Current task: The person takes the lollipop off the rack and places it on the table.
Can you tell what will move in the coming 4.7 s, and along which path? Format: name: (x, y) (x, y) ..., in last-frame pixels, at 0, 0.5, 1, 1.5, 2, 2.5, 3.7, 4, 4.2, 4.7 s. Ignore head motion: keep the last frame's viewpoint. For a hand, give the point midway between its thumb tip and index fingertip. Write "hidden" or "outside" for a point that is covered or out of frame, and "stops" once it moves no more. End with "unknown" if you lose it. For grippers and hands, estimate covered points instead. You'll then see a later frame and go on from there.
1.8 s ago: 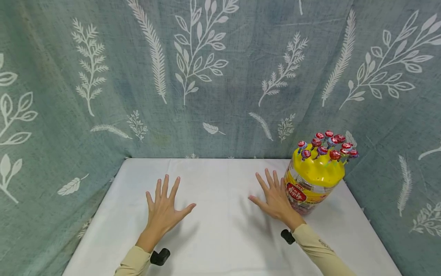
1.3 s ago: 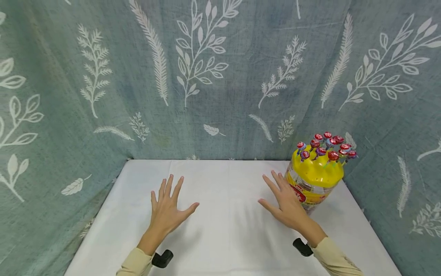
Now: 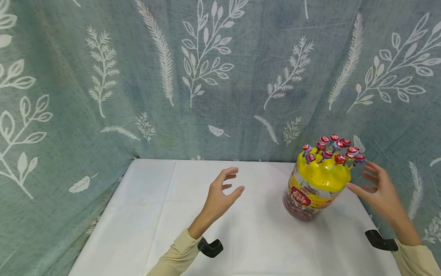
purple lollipop with yellow stick: (310, 159) (310, 159) (310, 159) (310, 159) (311, 157) (300, 149) (240, 157) (230, 163) (222, 166) (203, 177)
left hand: (233, 177) (258, 169) (285, 165) (300, 160) (303, 156) (292, 149) (234, 159) (223, 164) (216, 167) (197, 176)
right hand: (350, 171) (334, 164) (332, 167) (331, 170) stops

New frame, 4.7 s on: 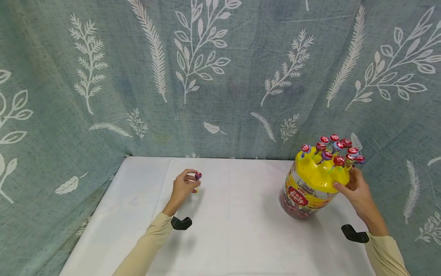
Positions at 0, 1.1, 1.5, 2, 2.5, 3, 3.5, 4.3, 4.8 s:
purple lollipop with yellow stick: (198, 176) (184, 183) stops
left hand: (192, 176) (177, 182) (183, 172) (205, 161) (225, 154) (242, 152) (262, 151) (292, 150) (297, 149)

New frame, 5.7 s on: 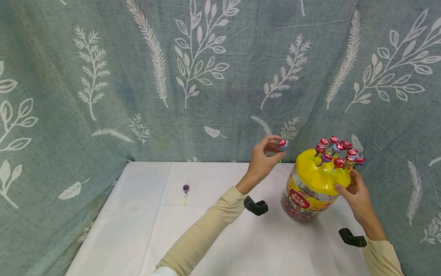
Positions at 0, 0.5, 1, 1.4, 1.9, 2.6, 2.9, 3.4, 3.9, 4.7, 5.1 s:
blue lollipop with green stick: (283, 144) (266, 151) (249, 156) (235, 161) (219, 168) (207, 178) (205, 182) (204, 187) stops
left hand: (275, 146) (257, 153) (241, 157) (228, 162) (212, 169) (200, 178) (198, 183) (196, 188) (193, 186) (212, 169) (230, 160)

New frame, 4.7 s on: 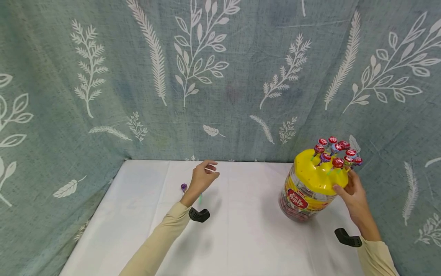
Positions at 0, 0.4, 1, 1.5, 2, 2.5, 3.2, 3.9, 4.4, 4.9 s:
red lollipop with green stick: (319, 149) (319, 149) (319, 149) (319, 149) (319, 149) (319, 149) (320, 149) (305, 142) (282, 146) (266, 152)
left hand: (210, 168) (229, 160) (250, 151) (266, 149) (284, 148) (303, 148) (309, 149) (295, 144) (275, 147) (258, 153)

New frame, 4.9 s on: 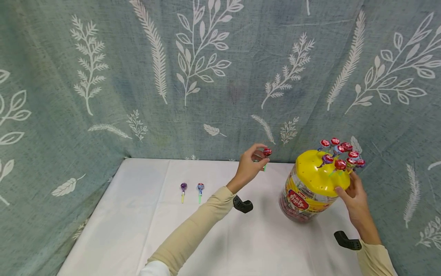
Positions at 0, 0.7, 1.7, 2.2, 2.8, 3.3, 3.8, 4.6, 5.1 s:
red lollipop with green stick: (267, 153) (247, 162) (222, 176) (216, 182) (216, 187) (217, 188) hidden hidden (217, 188)
left hand: (260, 153) (240, 162) (216, 177) (209, 182) (208, 188) (208, 186) (216, 178) (247, 164) (266, 158)

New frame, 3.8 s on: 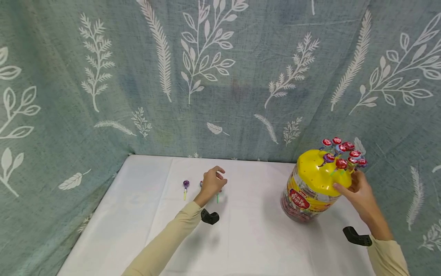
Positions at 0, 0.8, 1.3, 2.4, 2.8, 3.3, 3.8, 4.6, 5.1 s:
purple lollipop with yellow stick: (329, 159) (329, 159) (329, 159) (329, 159) (331, 159) (330, 153) (308, 147) (276, 153) (263, 159)
left hand: (218, 176) (249, 163) (268, 157) (311, 157) (320, 158) (318, 153) (299, 148) (268, 153) (256, 160)

